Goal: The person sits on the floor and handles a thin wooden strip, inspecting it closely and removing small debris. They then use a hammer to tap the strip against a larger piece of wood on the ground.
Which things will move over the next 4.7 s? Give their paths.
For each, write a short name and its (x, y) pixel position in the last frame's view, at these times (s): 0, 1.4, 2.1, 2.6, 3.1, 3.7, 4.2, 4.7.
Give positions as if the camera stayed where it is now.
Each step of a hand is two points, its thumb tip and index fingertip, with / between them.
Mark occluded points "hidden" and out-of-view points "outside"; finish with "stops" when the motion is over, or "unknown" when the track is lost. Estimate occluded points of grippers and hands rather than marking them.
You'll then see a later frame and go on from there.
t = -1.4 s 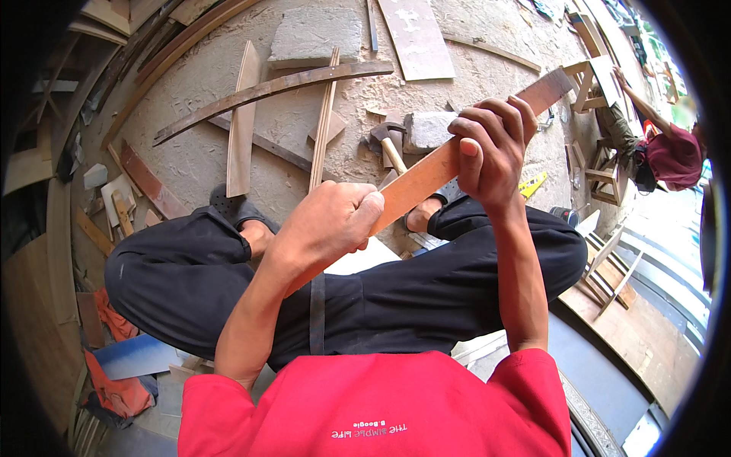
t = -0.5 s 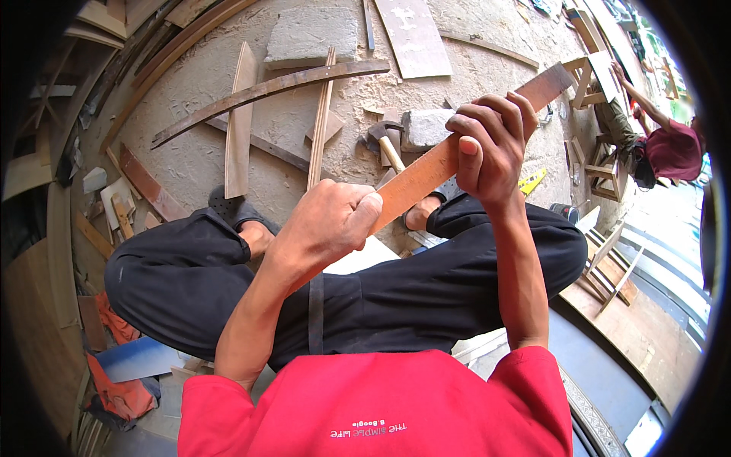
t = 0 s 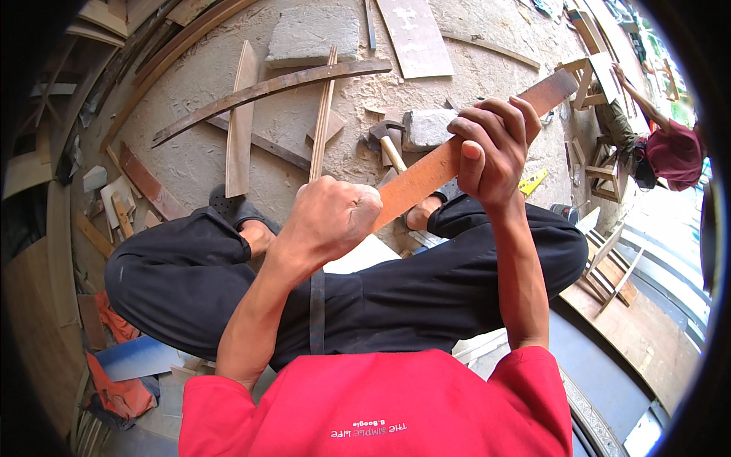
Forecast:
thin orange wooden strip: (426, 176) (425, 177) (427, 175) (417, 173) (355, 143) (265, 110) (277, 115) (284, 117)
left hand: (371, 197)/(357, 217) (368, 204)/(353, 218) (367, 198)/(355, 218) (368, 192)/(391, 213) (330, 152)/(360, 148) (257, 117)/(280, 120) (274, 127)/(288, 135) (287, 123)/(297, 134)

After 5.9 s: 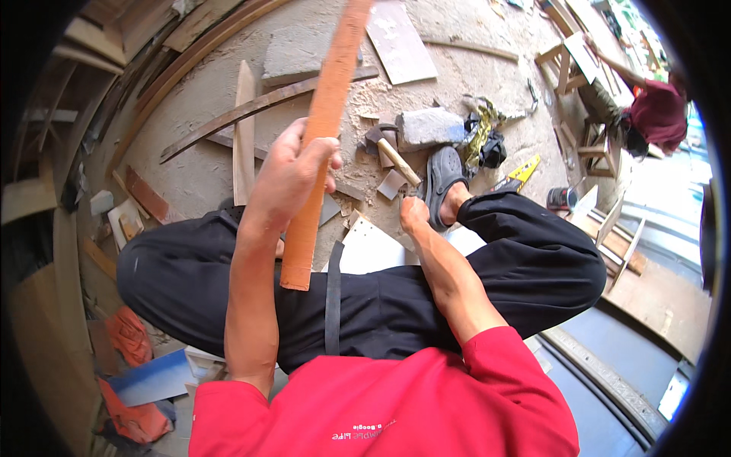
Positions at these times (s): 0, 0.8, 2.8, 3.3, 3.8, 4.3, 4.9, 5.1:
thin orange wooden strip: (323, 126) (346, 116) (375, 119) (372, 120) (372, 120) (372, 120) (298, 113) (317, 114)
small metal nail: hidden (350, 136) (365, 134) (360, 139) (361, 141) (368, 144) (380, 134) (357, 128)
left hand: (335, 135)/(337, 130) (326, 144)/(347, 154) (355, 141)/(368, 161) (353, 143)/(362, 167) (352, 145)/(363, 168) (353, 146)/(362, 169) (283, 119)/(308, 132) (312, 131)/(327, 138)
right hand: (409, 204)/(409, 207) (358, 144)/(362, 137) (373, 144)/(377, 138) (366, 150)/(374, 143) (364, 151)/(376, 145) (368, 154)/(383, 151) (393, 143)/(394, 137) (368, 137)/(370, 131)

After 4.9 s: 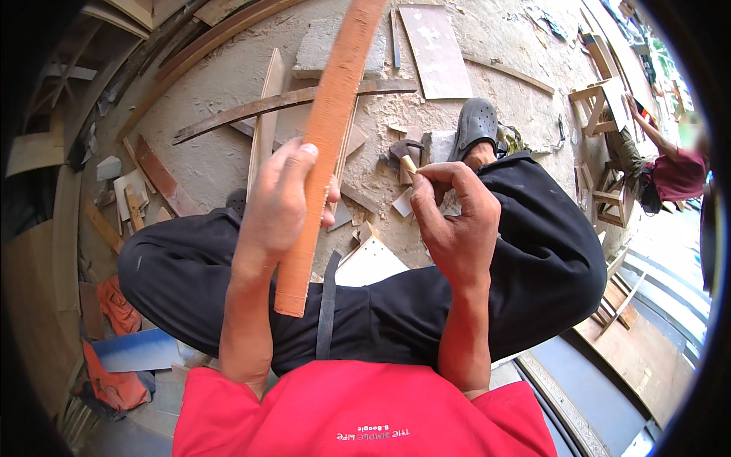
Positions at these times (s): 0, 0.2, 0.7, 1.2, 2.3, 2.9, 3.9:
thin orange wooden strip: (326, 135) (346, 138) (365, 138) (367, 138) (381, 174) (395, 178) (418, 118)
small metal nail: (410, 171) (388, 163) (366, 164) (370, 166) hidden hidden hidden
left hand: (309, 142)/(333, 156) (339, 159)/(352, 165) (354, 169)/(358, 177) (356, 169)/(362, 176) (382, 205)/(360, 179) (374, 204)/(363, 177) (264, 116)/(280, 111)
right hand: (422, 184)/(425, 178) (399, 175)/(401, 169) (375, 176)/(380, 165) (377, 175)/(386, 176) (463, 156)/(495, 121) (501, 169)/(491, 149) (491, 143)/(493, 126)

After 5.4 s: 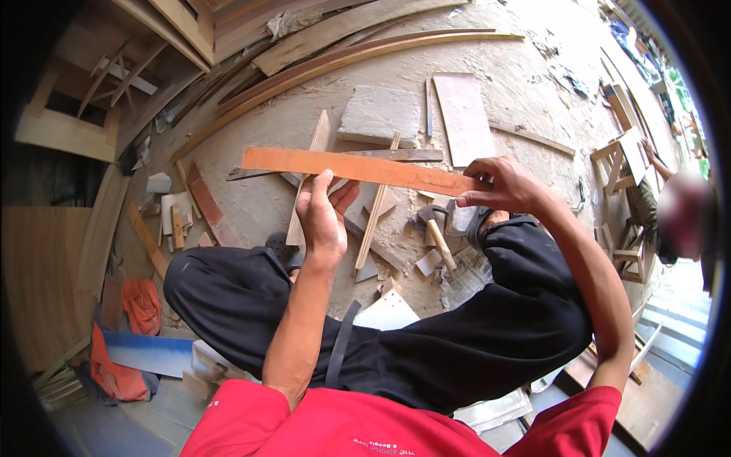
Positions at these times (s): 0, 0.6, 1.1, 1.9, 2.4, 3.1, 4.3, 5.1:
thin orange wooden strip: (402, 175) (436, 171) (479, 173) (523, 140) (497, 122) (509, 145) (496, 134) (482, 133)
wooden frame of two boards and dark rails: (346, 190) (346, 190) (346, 190) (335, 189) (311, 161) (340, 176) (348, 192) (338, 192)
left hand: (326, 172)/(332, 167) (374, 186)/(380, 180) (347, 163)/(371, 172) (289, 149)/(310, 153) (269, 180)/(289, 192) (315, 200)/(325, 200) (340, 204)/(330, 212) (286, 209)/(279, 208)
right hand: (459, 205)/(472, 183) (472, 194)/(481, 136) (494, 187)/(498, 182) (512, 157)/(525, 158) (478, 133)/(488, 134) (501, 163)/(512, 165) (493, 157)/(506, 156) (488, 159)/(505, 152)

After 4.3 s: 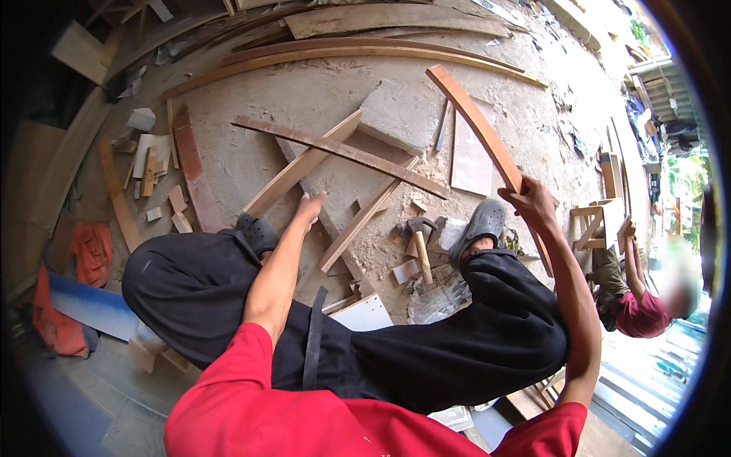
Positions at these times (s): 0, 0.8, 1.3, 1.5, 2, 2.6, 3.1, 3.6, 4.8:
thin orange wooden strip: (509, 171) (500, 167) (491, 149) (468, 174) (329, 242) (329, 244) (336, 245) (334, 239) (340, 250)
wooden frame of two boards and dark rails: (338, 181) (333, 180) (321, 167) stops
left hand: (326, 191)/(311, 196) (273, 184)/(264, 181) (272, 186)/(265, 191) (249, 177)/(260, 188) (228, 209)/(244, 211) (238, 215)/(245, 212) (234, 201)/(243, 201) (228, 192)/(235, 188) (242, 213)/(242, 210)
right hand: (501, 191)/(512, 193) (498, 192)/(513, 191) (486, 174)/(503, 172) (470, 197)/(484, 195) (330, 264)/(354, 255) (333, 265)/(358, 255) (342, 271)/(359, 249) (346, 260)/(358, 243) (422, 242)/(422, 253)

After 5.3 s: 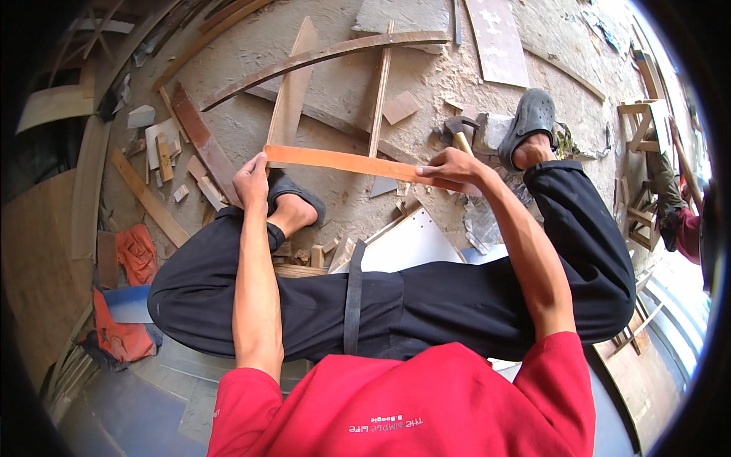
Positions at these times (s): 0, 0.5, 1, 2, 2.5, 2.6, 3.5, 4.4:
thin orange wooden strip: (379, 167) (380, 165) (389, 166) (390, 167) (390, 167) (389, 167) (389, 170) (340, 171)
left hand: (262, 155)/(263, 153) (267, 156)/(268, 155) (278, 161)/(280, 159) (285, 167)/(285, 161) (287, 165)/(286, 160) (287, 166)/(285, 161) (272, 160)/(285, 159) (273, 162)/(283, 168)
right hand: (418, 173)/(434, 176) (411, 173)/(436, 175) (424, 173)/(448, 176) (425, 172)/(451, 172) (425, 173)/(449, 174) (425, 174)/(449, 174) (424, 178)/(446, 179) (363, 178)/(392, 174)

